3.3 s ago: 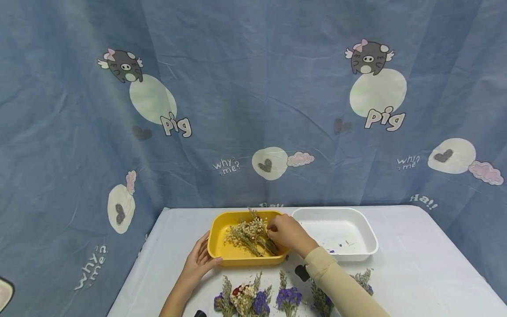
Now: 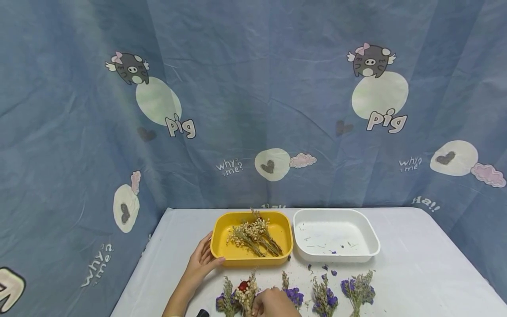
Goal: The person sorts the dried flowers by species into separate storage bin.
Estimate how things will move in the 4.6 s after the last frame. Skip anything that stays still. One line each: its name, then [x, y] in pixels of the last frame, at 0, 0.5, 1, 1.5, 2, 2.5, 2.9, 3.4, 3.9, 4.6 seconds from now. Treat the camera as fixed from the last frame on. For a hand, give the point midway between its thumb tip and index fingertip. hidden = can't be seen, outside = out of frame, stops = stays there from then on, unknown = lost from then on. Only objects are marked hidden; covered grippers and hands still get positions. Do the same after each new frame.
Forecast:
white dried flower bunch with red rose: [247, 294] [248, 293] [246, 291] [246, 286] [244, 280] [240, 272] [244, 262] [250, 254] [254, 246] [254, 233]
right hand: [245, 316] [243, 314] [241, 310] [243, 305] [244, 302] [245, 289] [247, 278] [249, 274] [251, 269] [242, 253]

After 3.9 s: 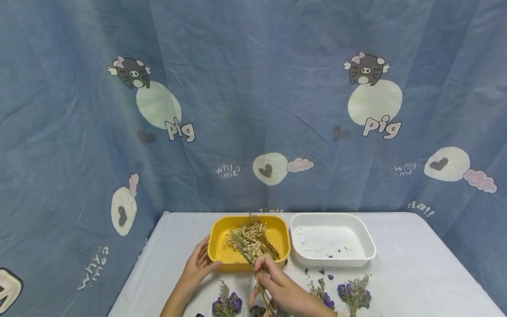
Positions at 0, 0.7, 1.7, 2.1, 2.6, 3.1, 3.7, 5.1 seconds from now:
white dried flower bunch with red rose: [251, 249] [252, 236] [253, 235] [249, 239] [244, 236] [237, 238] [234, 244] [230, 251]
right hand: [248, 272] [240, 256] [257, 252] [257, 252] [251, 244] [244, 241] [240, 247] [235, 256]

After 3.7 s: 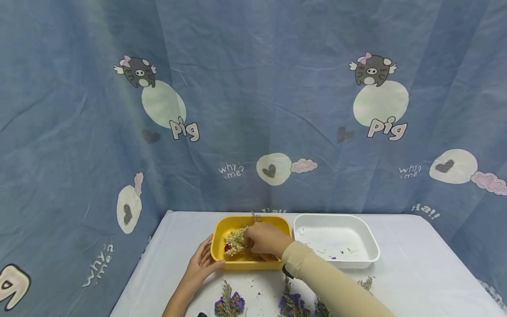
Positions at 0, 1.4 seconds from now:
right hand: [243, 247] [238, 256]

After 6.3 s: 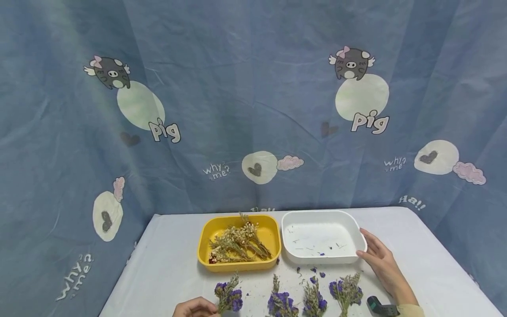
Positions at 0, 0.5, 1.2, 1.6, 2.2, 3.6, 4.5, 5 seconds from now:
purple dried flower bunch: [228, 297] [236, 285] [262, 255] [277, 242] [300, 229] [315, 235] stops
left hand: [212, 311] [223, 297] [245, 265] [261, 250] [285, 235] [300, 236] [296, 237] [299, 275]

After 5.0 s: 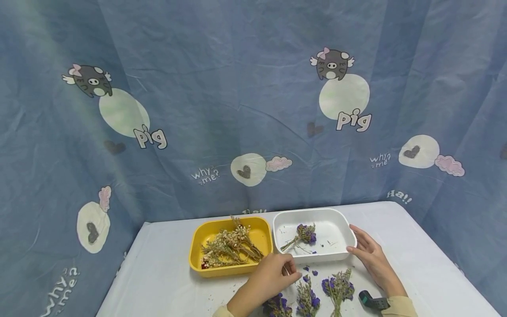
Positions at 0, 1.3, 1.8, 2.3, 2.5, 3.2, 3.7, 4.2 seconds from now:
purple dried flower bunch: [307, 299] [307, 299] [312, 297] [316, 296] [318, 296] [318, 283] [310, 266] [303, 254]
left hand: [290, 275] [301, 312] unknown

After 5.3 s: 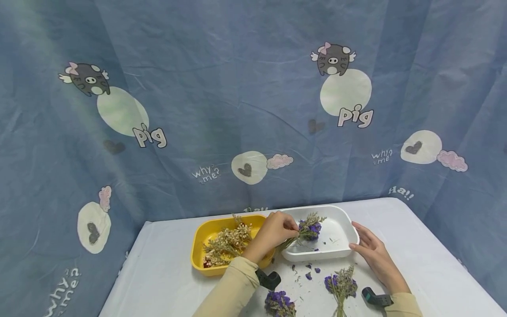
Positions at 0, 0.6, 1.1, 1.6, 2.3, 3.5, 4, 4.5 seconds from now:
left hand: [291, 233] [295, 229] [294, 231] [295, 231] [316, 247] [338, 299] stops

